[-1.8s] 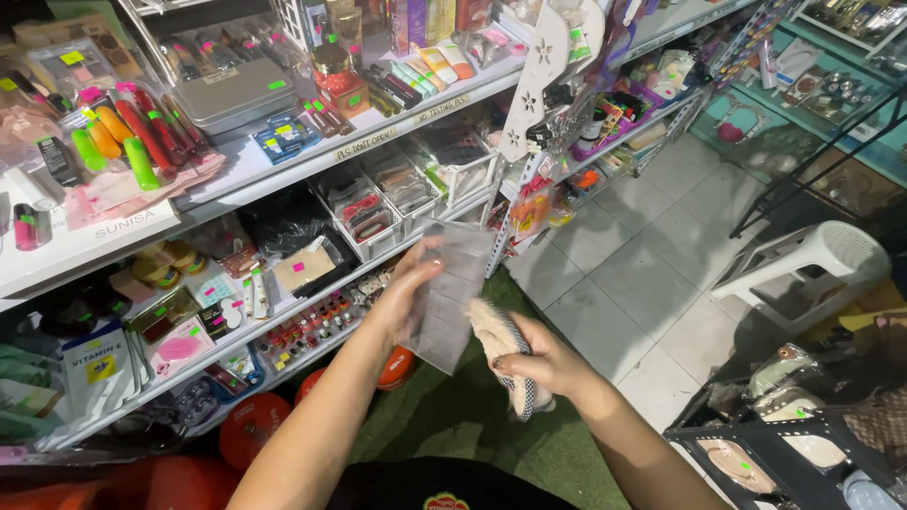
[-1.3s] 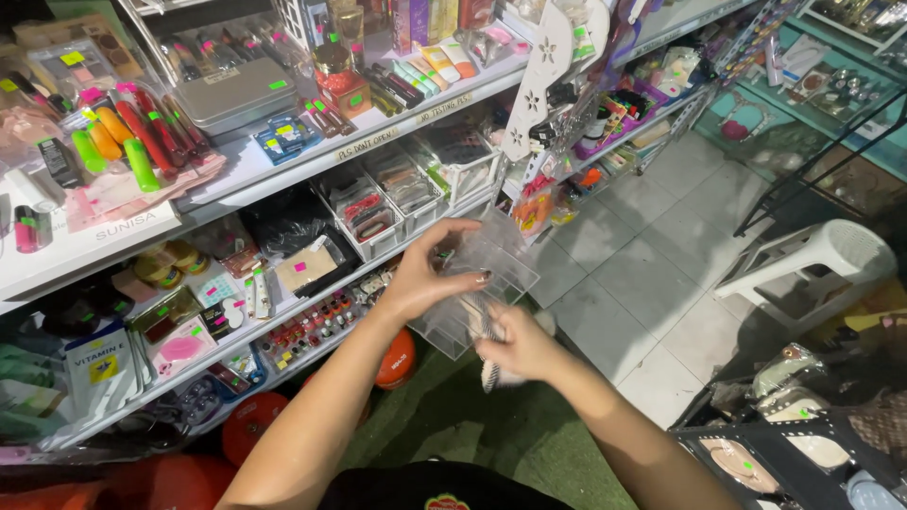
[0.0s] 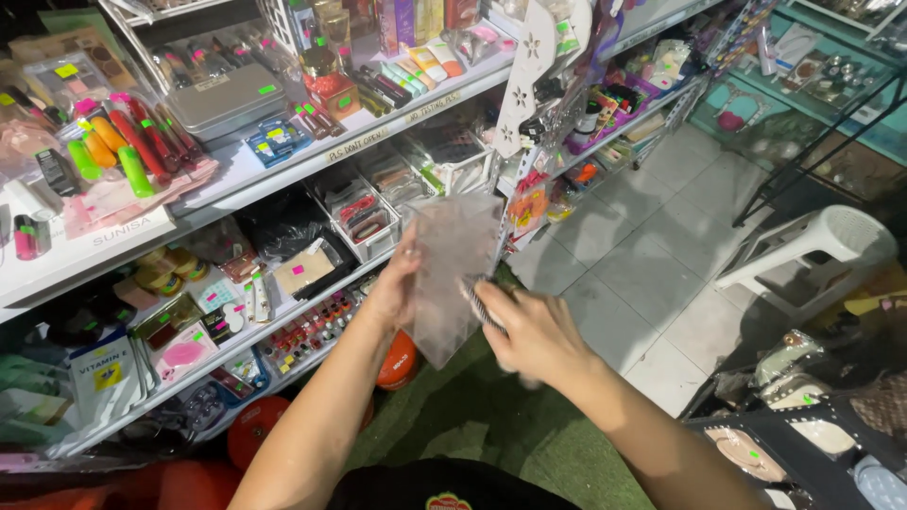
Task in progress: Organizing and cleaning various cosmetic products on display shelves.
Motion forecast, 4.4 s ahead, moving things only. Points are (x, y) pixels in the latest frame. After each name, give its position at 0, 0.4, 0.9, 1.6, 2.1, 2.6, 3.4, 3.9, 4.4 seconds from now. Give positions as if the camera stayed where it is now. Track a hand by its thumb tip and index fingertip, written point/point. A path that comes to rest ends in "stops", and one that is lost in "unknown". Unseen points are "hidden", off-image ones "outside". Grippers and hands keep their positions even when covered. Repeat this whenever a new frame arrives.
clear plastic grid organizer: (451, 276) (464, 284) (433, 273) (421, 271) (465, 292) (424, 265) (422, 279) (417, 280) (394, 284)
beige cleaning cloth with striped trim: (489, 312) (502, 364) (498, 334) (490, 317) (477, 362) (481, 331) (477, 365) (476, 360) (408, 321)
left hand: (419, 261)/(418, 217) (460, 282)/(461, 222) (396, 250)/(442, 229) (389, 247)/(433, 241) (465, 289)/(471, 234) (402, 245)/(410, 215) (410, 257)/(410, 227) (408, 263)/(396, 233) (386, 263)/(370, 246)
right hand: (494, 324)/(482, 286) (474, 329)/(463, 291) (485, 318)/(477, 277) (484, 317)/(477, 283) (464, 330)/(458, 303) (467, 325)/(455, 288) (449, 337)/(438, 302) (446, 350)/(430, 321) (432, 336)/(401, 310)

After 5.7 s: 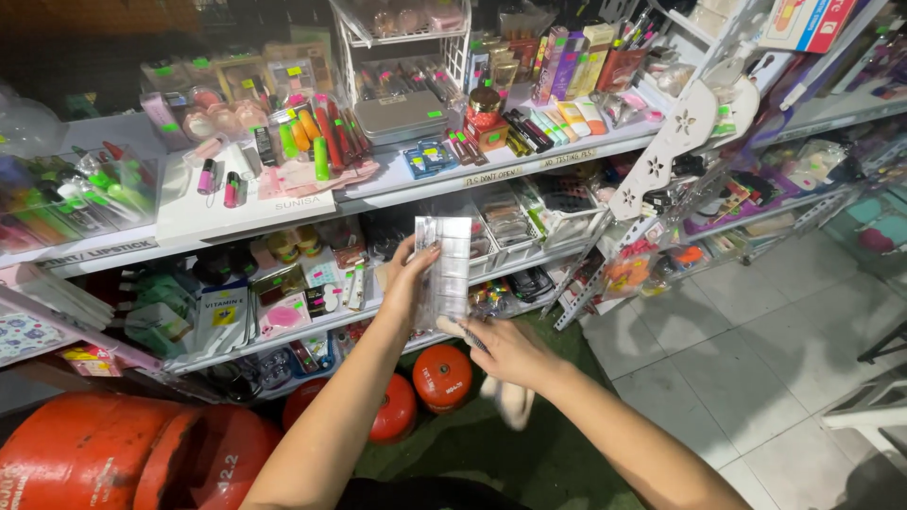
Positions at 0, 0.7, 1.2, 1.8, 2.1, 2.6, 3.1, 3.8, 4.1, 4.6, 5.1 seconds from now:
clear plastic grid organizer: (444, 273) (434, 281) (466, 300) (414, 275) (468, 300) (429, 320) (460, 347) (425, 325) (410, 333) (383, 342) (372, 284)
beige cleaning cloth with striped trim: (499, 380) (469, 344) (473, 360) (507, 360) (493, 353) (564, 352) (540, 337) (534, 340) (559, 303) (514, 316) (325, 262)
left hand: (433, 254)/(423, 234) (396, 271)/(432, 240) (450, 301)/(469, 247) (359, 263)/(416, 215) (450, 300)/(462, 236) (402, 272)/(462, 243) (422, 320)/(473, 292) (373, 286)/(437, 281) (347, 298)/(429, 275) (323, 326)/(395, 276) (338, 275)/(375, 267)
right hand: (474, 351)/(456, 315) (475, 355)/(468, 326) (472, 372)/(473, 352) (503, 351)/(480, 303) (470, 354)/(455, 325) (578, 312)/(543, 325) (551, 303)/(536, 293) (595, 323)/(552, 285) (639, 297)/(594, 244) (572, 282)/(524, 227) (304, 330)/(290, 287)

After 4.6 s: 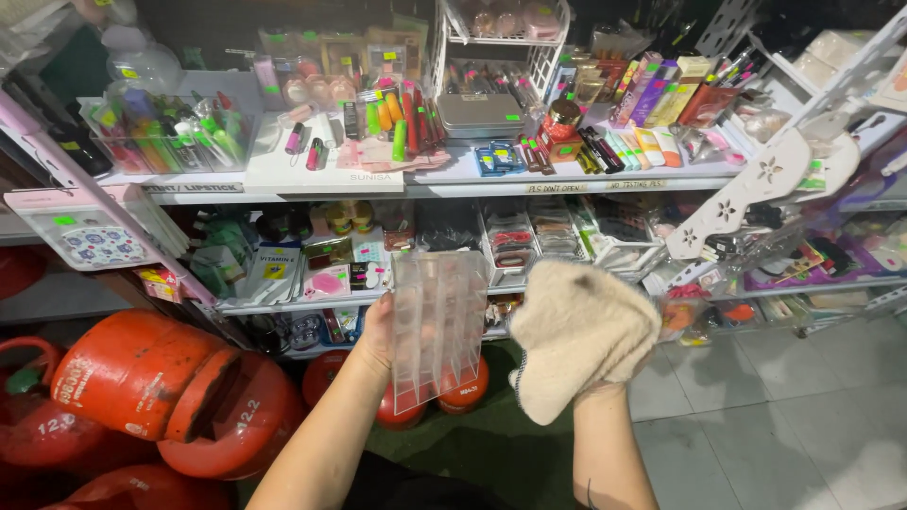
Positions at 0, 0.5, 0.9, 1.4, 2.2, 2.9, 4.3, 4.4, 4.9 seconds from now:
clear plastic grid organizer: (438, 329) (418, 255) (274, 179) (298, 167) (373, 182) (189, 208) (178, 197) (162, 173) outside
beige cleaning cloth with striped trim: (578, 333) (406, 240) (441, 197) (378, 191) (427, 226) (223, 21) (212, 97) (228, 94) outside
left hand: (389, 299)/(460, 268) (403, 256)/(436, 255) (265, 187)/(342, 174) (313, 188)/(336, 203) (364, 204)/(380, 201) (179, 249)/(218, 220) (169, 236)/(171, 221) (162, 214)/(163, 200) outside
right hand: (649, 313)/(606, 247) (373, 299)/(371, 256) (469, 184)/(476, 158) (364, 207)/(373, 184) (447, 220)/(432, 211) outside (228, 114)/(211, 109) (221, 96)/(208, 89) outside

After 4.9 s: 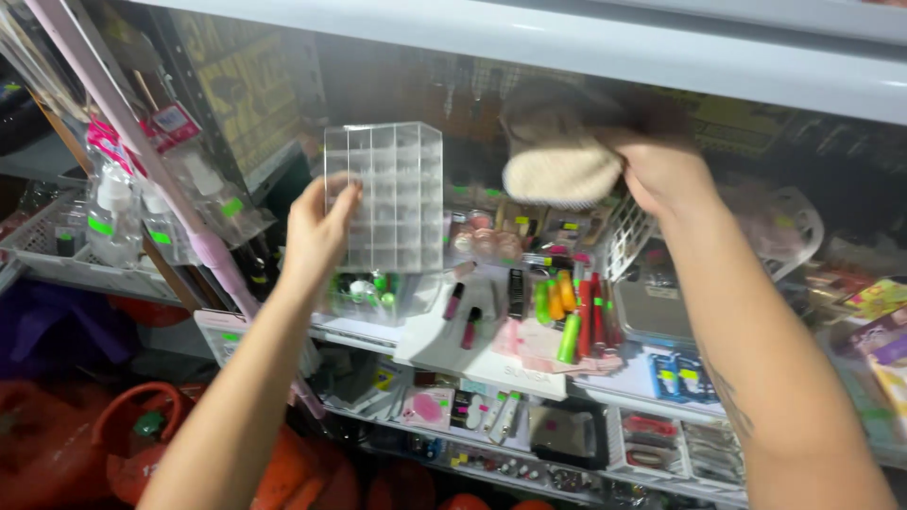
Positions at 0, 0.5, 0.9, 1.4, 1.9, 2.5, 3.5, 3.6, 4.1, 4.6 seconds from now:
clear plastic grid organizer: (384, 197) (403, 166) (420, 222) (426, 216) (422, 212) stops
beige cleaning cloth with striped trim: (561, 149) (720, 374) (766, 463) (742, 493) (736, 485) outside (688, 437) (688, 428) (626, 307) (593, 316)
small pink lipstick with clear cap and green sticker: (461, 269) (461, 269) (461, 269) (461, 269) (461, 269) (507, 267) (699, 420) (708, 414) (647, 294) (588, 253)
left hand: (355, 190)/(358, 183) (387, 153)/(385, 133) (413, 202)/(424, 188) (433, 197)/(439, 191) (423, 196)/(434, 177) (497, 280)/(492, 258) (625, 438)/(664, 395) (645, 440)/(657, 390) (604, 330)/(607, 305) (581, 272)/(573, 213)
right hand: (593, 134)/(592, 104) (781, 381)/(765, 329) (841, 487)/(831, 429) outside/(807, 478) outside/(780, 464) (784, 445)/(784, 434) (635, 381)/(637, 376) (632, 378)/(626, 376) (655, 258)/(622, 256) (577, 268)/(568, 270)

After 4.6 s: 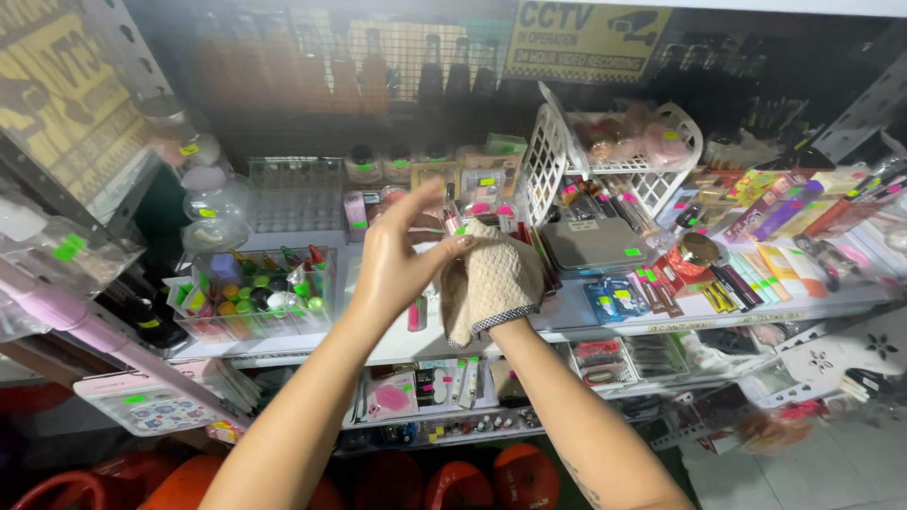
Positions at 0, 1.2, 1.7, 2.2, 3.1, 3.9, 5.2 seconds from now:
beige cleaning cloth with striped trim: (490, 283) (554, 304) (610, 316) (619, 320) (645, 347) (600, 360) (531, 363)
small pink lipstick with clear cap and green sticker: (455, 222) (332, 196) (333, 208) stops
lime green lip balm tube: (513, 293) (513, 293) (513, 293) (513, 293) (513, 293) (513, 293) (472, 276)
left hand: (461, 242)/(442, 183) (327, 186)/(337, 181) (306, 185)/(334, 171) (435, 204)/(436, 175) (452, 261)/(454, 228) (442, 288)/(440, 220) (466, 264)/(458, 249)
right hand: (467, 238)/(460, 242) (520, 301)/(521, 275) (591, 279)/(590, 277) (567, 316)/(565, 305) (664, 286)/(641, 292) (586, 302)/(568, 314) (531, 334)/(528, 330)

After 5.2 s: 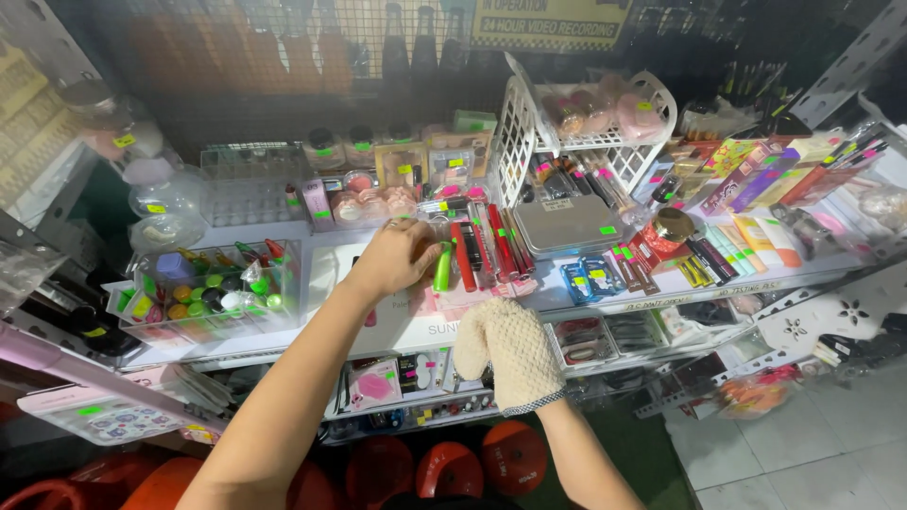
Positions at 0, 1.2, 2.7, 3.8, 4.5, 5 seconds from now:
beige cleaning cloth with striped trim: (509, 351) (498, 352) (508, 349) (524, 356) (544, 348) (530, 346)
small pink lipstick with clear cap and green sticker: hidden (443, 206) (407, 217) (317, 195) (261, 200) (261, 200)
lime green lip balm tube: (444, 266) (416, 274) stops
left hand: (439, 253)/(430, 236) (449, 223)/(453, 201) (389, 198)/(390, 172) (340, 207)/(334, 189) (440, 259)/(428, 213) (481, 306)/(470, 218)
right hand: (508, 323)/(505, 318) (473, 336)/(471, 321) (473, 330)/(477, 318) (512, 315)/(503, 317) (556, 294)/(538, 301) (522, 293)/(509, 305)

